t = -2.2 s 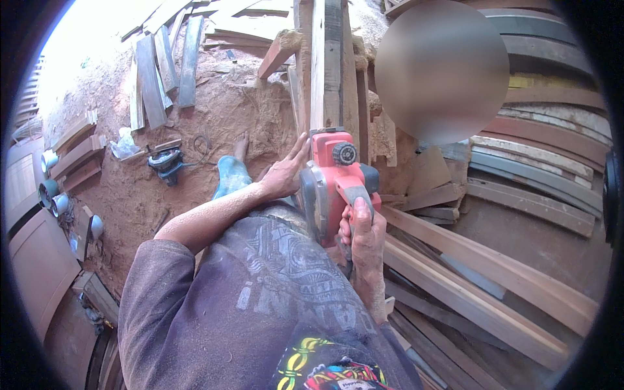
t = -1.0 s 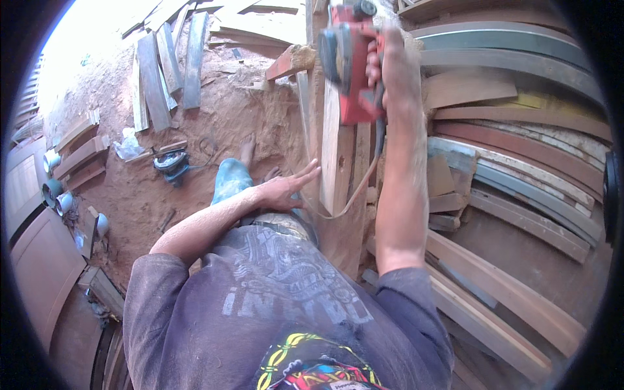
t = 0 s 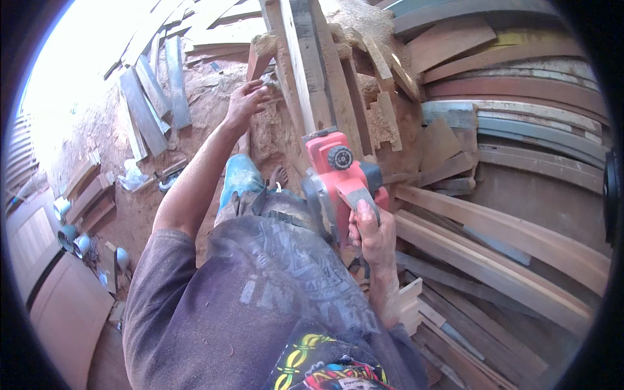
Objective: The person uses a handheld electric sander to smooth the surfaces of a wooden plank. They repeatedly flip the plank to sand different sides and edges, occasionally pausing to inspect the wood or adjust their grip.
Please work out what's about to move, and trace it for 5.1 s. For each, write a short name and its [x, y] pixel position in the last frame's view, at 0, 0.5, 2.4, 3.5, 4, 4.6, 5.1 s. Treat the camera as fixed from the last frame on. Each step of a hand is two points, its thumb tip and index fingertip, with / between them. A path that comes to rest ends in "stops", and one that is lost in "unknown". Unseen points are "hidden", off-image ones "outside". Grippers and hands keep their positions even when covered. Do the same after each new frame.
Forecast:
red electric hand planer: [341, 187] [329, 99] [347, 198] [313, 50] outside [303, 20] [302, 4]
left hand: [264, 87]/[261, 83] [267, 33]/[255, 39] [273, 23]/[265, 38] [277, 29]/[270, 41] [278, 42]/[271, 47] stops
right hand: [362, 201]/[353, 224] [353, 101]/[343, 132] [369, 219]/[358, 237] [339, 48]/[333, 78] outside [339, 11]/[326, 40] outside/[322, 20]

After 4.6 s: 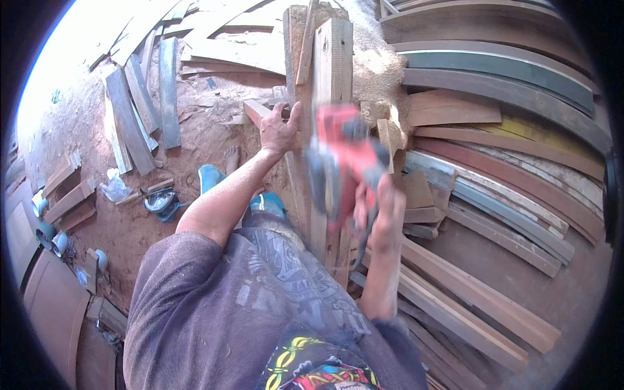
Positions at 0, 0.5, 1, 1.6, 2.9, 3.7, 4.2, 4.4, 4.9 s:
red electric hand planer: [345, 161] [349, 134] [353, 50] [345, 181] [367, 264] [346, 296] [348, 291] [345, 288] [344, 282]
long wooden beam: [332, 88] [332, 88] [332, 88] [332, 88] [332, 88] [319, 162] [327, 186] [364, 235] [408, 250]
left hand: [300, 106]/[288, 105] [299, 110]/[287, 109] [300, 110]/[288, 107] [298, 108]/[285, 106] [300, 102]/[281, 99] [317, 240]/[300, 202] [317, 254]/[297, 213] [360, 291]/[334, 230] [407, 310]/[378, 233]
right hand: [385, 180]/[359, 192] [379, 139]/[363, 164] [406, 29]/[370, 48] [368, 201]/[355, 219] [397, 292]/[372, 274] [362, 302]/[350, 294] [360, 296]/[348, 290] [358, 291]/[346, 285] [356, 286]/[346, 282]

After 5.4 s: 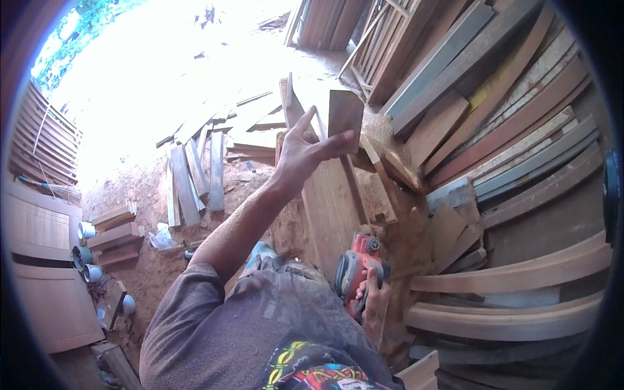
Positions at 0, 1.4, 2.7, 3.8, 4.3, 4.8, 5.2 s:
red electric hand planer: [361, 273] [309, 148] [331, 241] [331, 240] [326, 208] [311, 137] [301, 102]
long wooden beam: [333, 111] [340, 224] [332, 170] [333, 173] [328, 177] stops
left hand: [352, 142]/[310, 119] [311, 253]/[317, 212] [304, 252]/[316, 215] [303, 245]/[318, 214] [287, 184]/[286, 172] [294, 136]/[288, 138] [295, 138]/[290, 141]
right hand: [373, 269]/[363, 275] [323, 119]/[320, 142] [351, 247]/[346, 269] [349, 245]/[344, 264] [342, 211]/[339, 233] [327, 130]/[326, 150] [314, 90]/[314, 108]

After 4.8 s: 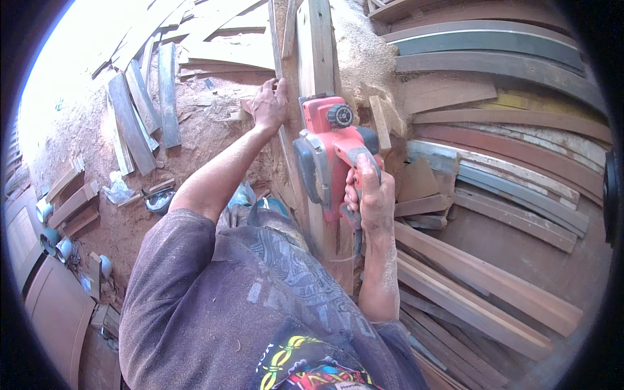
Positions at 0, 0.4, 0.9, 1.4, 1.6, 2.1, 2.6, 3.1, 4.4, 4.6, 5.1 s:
red electric hand planer: [333, 154] [326, 84] outside [367, 192] [371, 265] [349, 279] [342, 269] [340, 264] [342, 268] [341, 265] [361, 282]
long wooden beam: [316, 73] [316, 73] [316, 73] [316, 73] [316, 73] [294, 105] [289, 110] [369, 120] [368, 115] [360, 118] [308, 114]
left hand: [284, 83]/[272, 79] [286, 90]/[276, 86] [286, 94]/[277, 89] [285, 83]/[273, 82] [286, 93]/[266, 76] [315, 224]/[295, 182] [309, 230]/[294, 190] [401, 271]/[356, 182] [404, 265]/[356, 177] [394, 264]/[349, 179] [318, 229]/[299, 187]
right hand: [362, 158]/[351, 183] [357, 72]/[348, 103] outside [415, 220]/[379, 207] [399, 285]/[375, 273] [355, 284]/[344, 281] [347, 273]/[340, 272] [348, 268]/[340, 269] [345, 270]/[337, 276] [344, 270]/[337, 272] [377, 299]/[359, 289]

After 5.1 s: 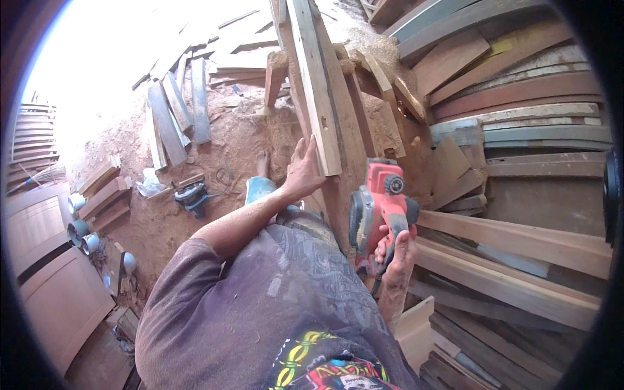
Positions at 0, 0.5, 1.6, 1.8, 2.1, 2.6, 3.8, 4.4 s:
red electric hand planer: [382, 213] [324, 127] [364, 221] [362, 236] [377, 238] [375, 240] [367, 230] [367, 224]
long wooden beam: [316, 83] [320, 70] [293, 88] [306, 112] [327, 126] [314, 110] [300, 94] [317, 38]
left hand: [334, 180]/[309, 134] [305, 171]/[303, 147] [281, 72]/[303, 61] [300, 116]/[322, 102] [321, 132]/[331, 110] [246, 150]/[243, 148] [275, 155]/[300, 156] [341, 86]/[320, 55]
right hand: [405, 230]/[382, 230] [347, 127]/[340, 151] [374, 234]/[361, 235] [374, 252]/[363, 248] [389, 256]/[377, 251] [383, 240]/[374, 245] [365, 234]/[361, 232] [365, 229]/[361, 229]

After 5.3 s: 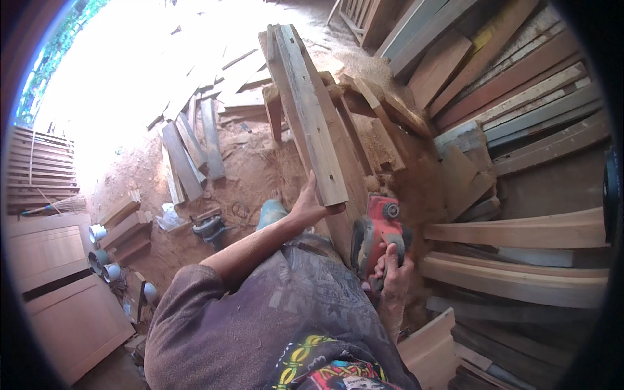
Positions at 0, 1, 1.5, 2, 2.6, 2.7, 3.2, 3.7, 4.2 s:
red electric hand planer: [380, 239] [298, 62] [314, 99] [289, 47] [317, 123] [341, 180] [333, 164] [303, 77] [284, 31]
long wooden beam: [310, 112] [333, 163] [318, 99] [329, 142] [313, 102] [326, 129] [323, 121] [308, 75] [325, 120]
left hand: [343, 208]/[317, 169] [305, 129]/[293, 130] [307, 127]/[298, 132] [306, 131]/[294, 133] [301, 119]/[294, 121] [301, 117]/[295, 119] [301, 116]/[295, 121] [305, 129]/[293, 128] [308, 134]/[291, 132]
right hand: [391, 244]/[382, 246] [307, 44]/[311, 64] [330, 94]/[329, 119] [298, 24]/[301, 46] [334, 121]/[338, 142] [356, 194]/[357, 216] [350, 170]/[348, 194] [318, 66]/[318, 88] [287, 6]/[288, 23]

